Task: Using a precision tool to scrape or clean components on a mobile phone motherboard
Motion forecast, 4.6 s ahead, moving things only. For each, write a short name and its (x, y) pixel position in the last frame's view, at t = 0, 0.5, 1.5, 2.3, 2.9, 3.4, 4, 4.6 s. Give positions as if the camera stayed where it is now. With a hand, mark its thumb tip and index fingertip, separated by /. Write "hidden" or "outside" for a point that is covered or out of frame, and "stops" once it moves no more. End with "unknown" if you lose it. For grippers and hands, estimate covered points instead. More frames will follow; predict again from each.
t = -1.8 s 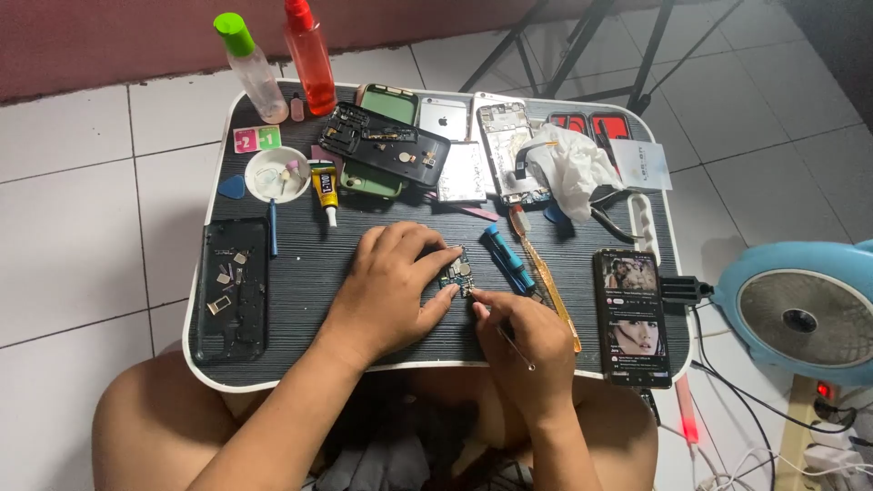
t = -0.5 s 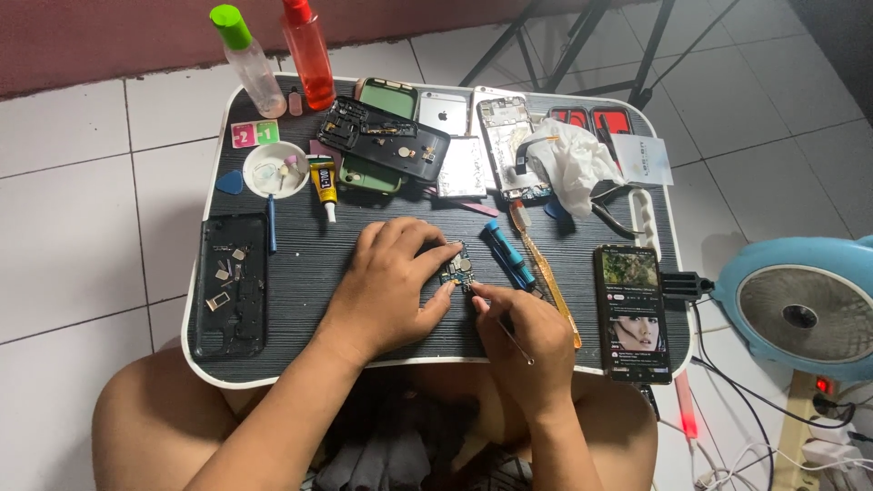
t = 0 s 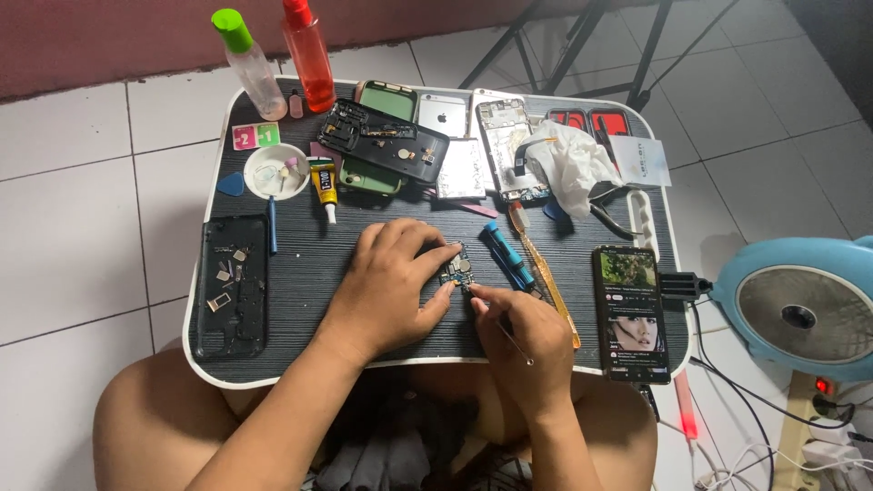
right hand: (478, 303)/(478, 300) (480, 300)/(482, 304) (479, 301)/(479, 296) (475, 301)/(476, 292) (475, 302)/(475, 286) (475, 300)/(476, 285) (475, 302)/(477, 299) (485, 297)/(499, 319)

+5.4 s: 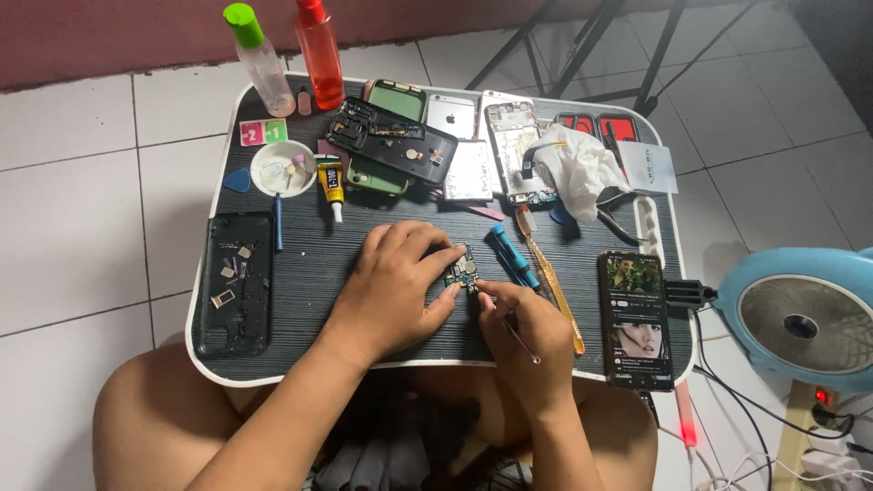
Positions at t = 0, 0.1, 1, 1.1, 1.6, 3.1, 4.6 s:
right hand: (483, 302)/(492, 314) (482, 302)/(482, 287) (483, 301)/(485, 306) (484, 304)/(491, 317) (482, 301)/(480, 294) (482, 299)/(493, 314) (486, 299)/(501, 319)

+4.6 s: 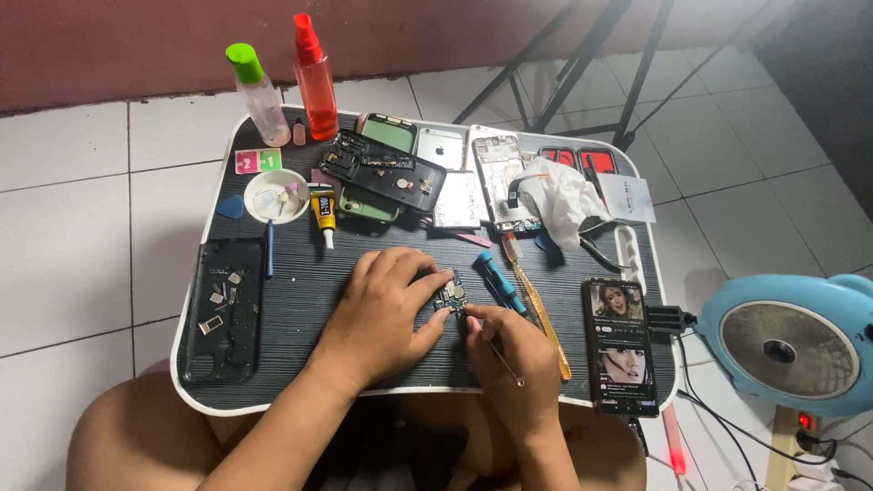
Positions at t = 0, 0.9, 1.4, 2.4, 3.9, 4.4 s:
right hand: (473, 327)/(487, 346) (470, 328)/(468, 316) (474, 332)/(488, 349) (476, 332)/(492, 351) (475, 329)/(492, 350) (472, 326)/(486, 342)

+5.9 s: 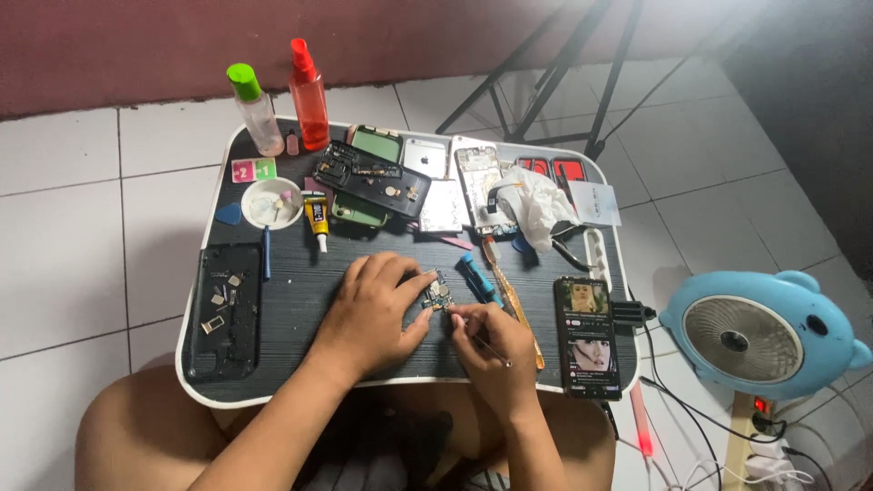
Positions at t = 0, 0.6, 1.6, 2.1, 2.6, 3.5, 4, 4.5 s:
right hand: (456, 320)/(473, 339) (455, 320)/(470, 338) (454, 316)/(470, 333) (452, 316)/(468, 333) (452, 317)/(465, 333) (450, 315)/(453, 328) stops

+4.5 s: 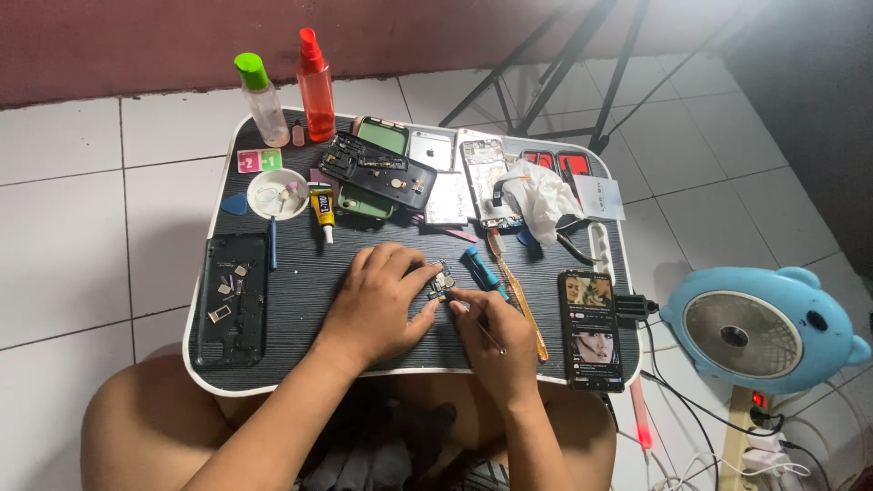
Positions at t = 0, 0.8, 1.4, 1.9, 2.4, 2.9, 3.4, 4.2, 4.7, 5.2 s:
right hand: (457, 303)/(463, 319) (461, 308)/(475, 324) (461, 307)/(476, 321) (457, 306)/(468, 319) (461, 305)/(474, 317) (459, 305)/(464, 307) (464, 302)/(468, 307) (464, 304)/(462, 295) (462, 303)/(471, 311) (464, 304)/(461, 297)

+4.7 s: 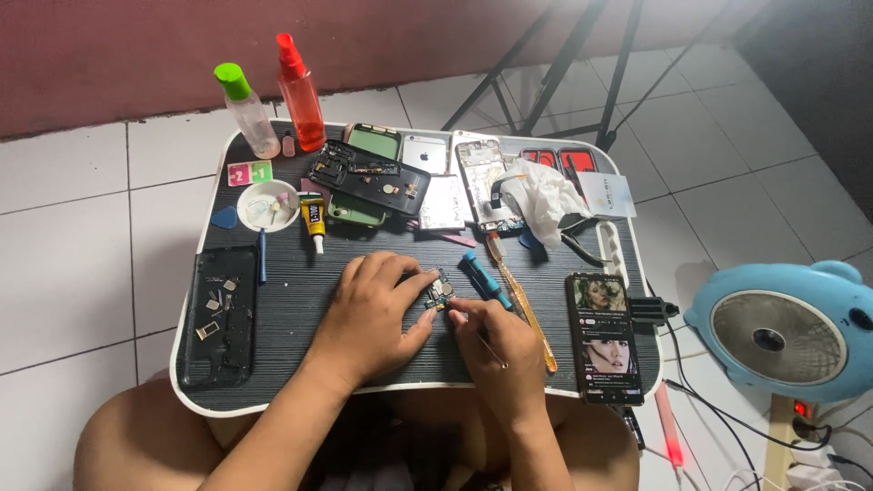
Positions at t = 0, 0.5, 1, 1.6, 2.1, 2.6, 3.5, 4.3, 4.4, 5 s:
right hand: (457, 316)/(467, 324) (460, 317)/(456, 310) (459, 318)/(466, 325) (459, 317)/(466, 324) (457, 322)/(468, 334) (457, 321)/(454, 311) (458, 319)/(471, 335) (460, 319)/(459, 322) (458, 320)/(465, 332) (457, 320)/(457, 315)

